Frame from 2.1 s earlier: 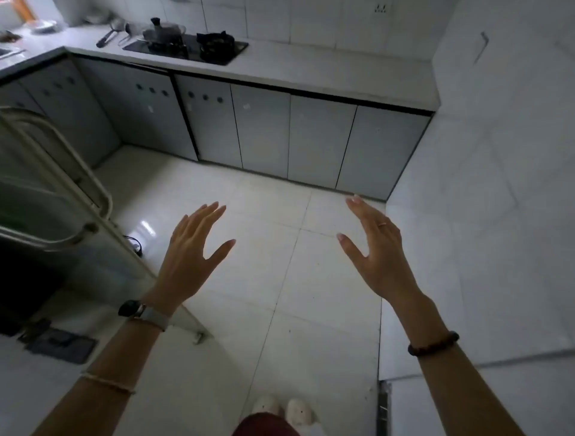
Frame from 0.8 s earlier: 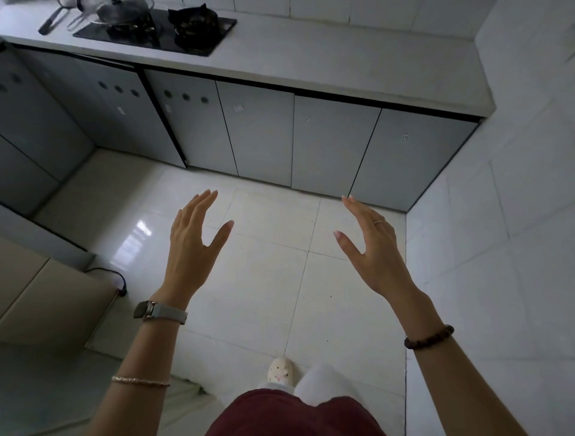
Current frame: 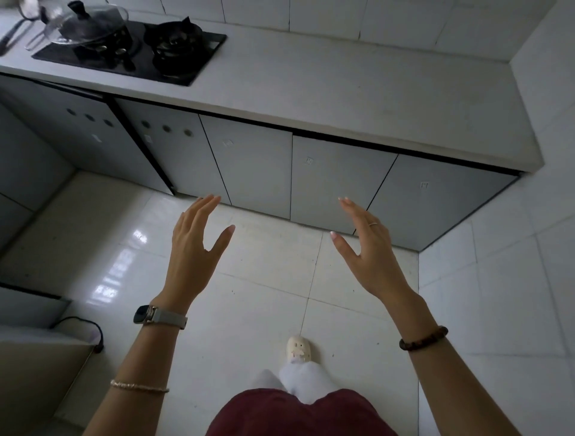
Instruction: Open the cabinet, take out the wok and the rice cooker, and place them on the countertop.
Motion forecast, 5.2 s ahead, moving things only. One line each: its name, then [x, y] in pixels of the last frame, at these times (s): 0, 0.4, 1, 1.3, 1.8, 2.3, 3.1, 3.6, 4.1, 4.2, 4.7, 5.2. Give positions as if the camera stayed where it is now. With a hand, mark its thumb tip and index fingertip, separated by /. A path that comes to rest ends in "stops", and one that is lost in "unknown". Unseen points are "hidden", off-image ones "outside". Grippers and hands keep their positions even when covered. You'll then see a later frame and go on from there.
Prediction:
grey cabinet door: [334, 187] [334, 187] [334, 187] [334, 187] [334, 188] [335, 191] [363, 223] [381, 230] stops
left hand: [231, 228]/[218, 198] [243, 158]/[234, 136] [253, 113]/[253, 98] [264, 114]/[264, 103] [267, 121]/[266, 111] [269, 123]/[269, 114] [337, 164]/[337, 153] [365, 179]/[365, 167] [311, 143]/[313, 143] [290, 138]/[294, 140] [260, 126]/[269, 132] [263, 122]/[275, 123]
right hand: [335, 232]/[343, 199] [326, 181]/[333, 156] [316, 119]/[322, 115] [325, 131]/[317, 134] [324, 135]/[314, 138] [324, 143]/[315, 144] [381, 206]/[369, 206] [415, 210]/[401, 220] [370, 146]/[378, 141] [353, 133]/[360, 127] [310, 107]/[316, 103] [317, 108]/[324, 103]

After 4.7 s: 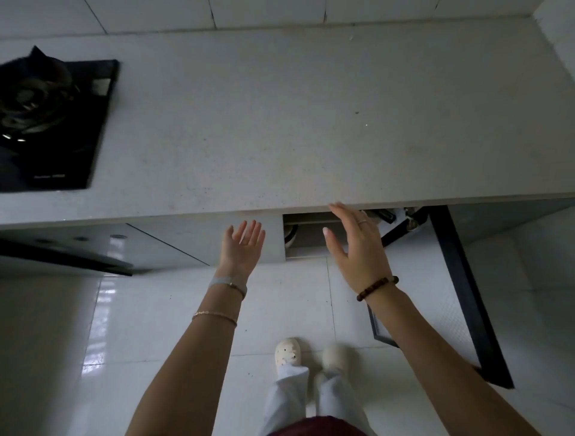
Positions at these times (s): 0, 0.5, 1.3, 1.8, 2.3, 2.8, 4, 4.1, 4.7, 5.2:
grey cabinet door: [220, 238] [220, 239] [200, 261] [161, 297] [140, 303] [140, 305] [229, 291] stops
left hand: [234, 229]/[248, 225] [236, 219]/[252, 210] [202, 285]/[227, 286] [106, 348]/[136, 352] [43, 357]/[81, 355] [65, 350]/[77, 336] [272, 247]/[274, 239] [279, 243]/[281, 236] [305, 233]/[309, 228] [323, 224]/[330, 223]
right hand: [328, 227]/[331, 206] [337, 219]/[340, 199] [277, 261]/[273, 236] [204, 308]/[201, 282] [164, 316]/[160, 290] [201, 303]/[199, 274] [316, 251]/[319, 236] [319, 247]/[322, 233] [356, 220]/[364, 207] [350, 226]/[355, 213]

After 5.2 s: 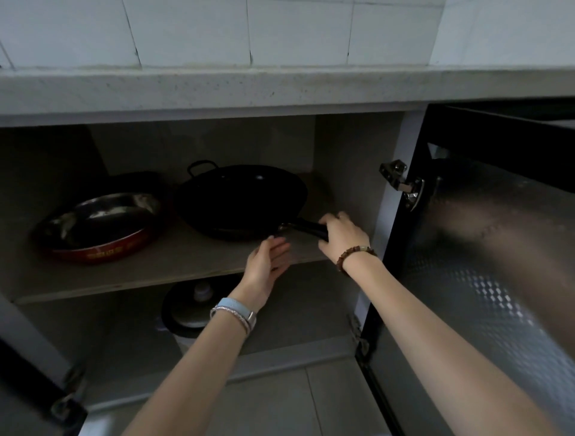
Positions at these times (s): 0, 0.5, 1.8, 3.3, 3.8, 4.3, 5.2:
black wok: [243, 200] [245, 199] [92, 81] hidden outside outside outside
left hand: [273, 239]/[287, 240] [286, 229]/[296, 237] [257, 211]/[264, 200] unknown
right hand: [320, 240]/[322, 221] [270, 254]/[282, 255] [227, 275]/[285, 167] unknown

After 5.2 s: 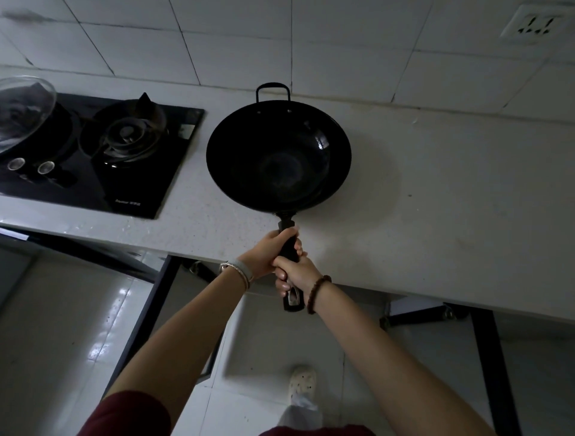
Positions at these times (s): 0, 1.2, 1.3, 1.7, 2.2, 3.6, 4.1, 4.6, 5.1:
black wok: [279, 156] [271, 148] [272, 148] [275, 152] stops
white and purple rice cooker: [303, 286] [303, 286] [303, 286] [303, 286] [303, 286] [303, 286] [299, 280] [299, 290] [295, 319]
left hand: [299, 229]/[297, 242] [360, 218]/[362, 219] [358, 221]/[359, 220] [322, 266]/[309, 243] [287, 357]/[275, 332] unknown
right hand: [274, 266]/[283, 269] [357, 233]/[367, 221] [361, 235]/[373, 220] [379, 272]/[396, 242] [367, 370]/[376, 336] unknown

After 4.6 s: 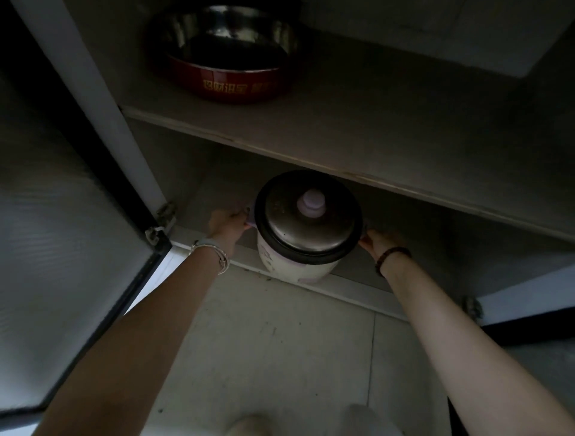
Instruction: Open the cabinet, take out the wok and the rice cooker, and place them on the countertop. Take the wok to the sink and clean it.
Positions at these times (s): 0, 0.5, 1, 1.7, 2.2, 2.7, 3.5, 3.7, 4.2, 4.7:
white and purple rice cooker: [306, 227] [295, 270] hidden hidden hidden hidden hidden hidden hidden hidden
left hand: [244, 215]/[244, 216] [200, 263]/[208, 265] unknown
right hand: [366, 229]/[367, 228] [376, 276]/[379, 286] unknown

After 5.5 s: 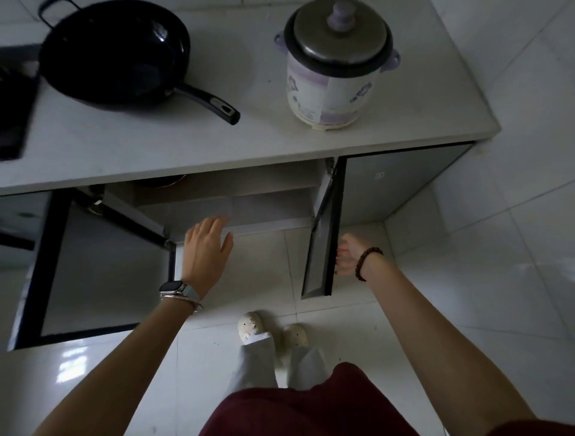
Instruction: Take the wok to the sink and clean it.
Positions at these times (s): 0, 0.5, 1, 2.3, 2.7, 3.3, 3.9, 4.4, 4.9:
grey cabinet door: [325, 234] [288, 210] [290, 198] [287, 193] stops
grey cabinet door: [94, 270] [94, 270] [94, 270] [85, 266] [92, 266] [97, 266] [137, 240] [172, 212] [165, 206]
left hand: [227, 235]/[226, 221] [143, 235]/[144, 222] [143, 228]/[142, 215] [12, 295]/[17, 287] outside/[3, 309] [8, 307]/[27, 297] [111, 256]/[119, 257] [155, 195]/[168, 194] [157, 170]/[170, 171]
right hand: [339, 241]/[330, 251] [266, 198]/[259, 205] [256, 169]/[248, 177] [94, 206]/[94, 184] [32, 231]/[28, 208] [48, 228]/[42, 206] [147, 190]/[146, 169] [212, 158]/[213, 141] [217, 147]/[216, 131]

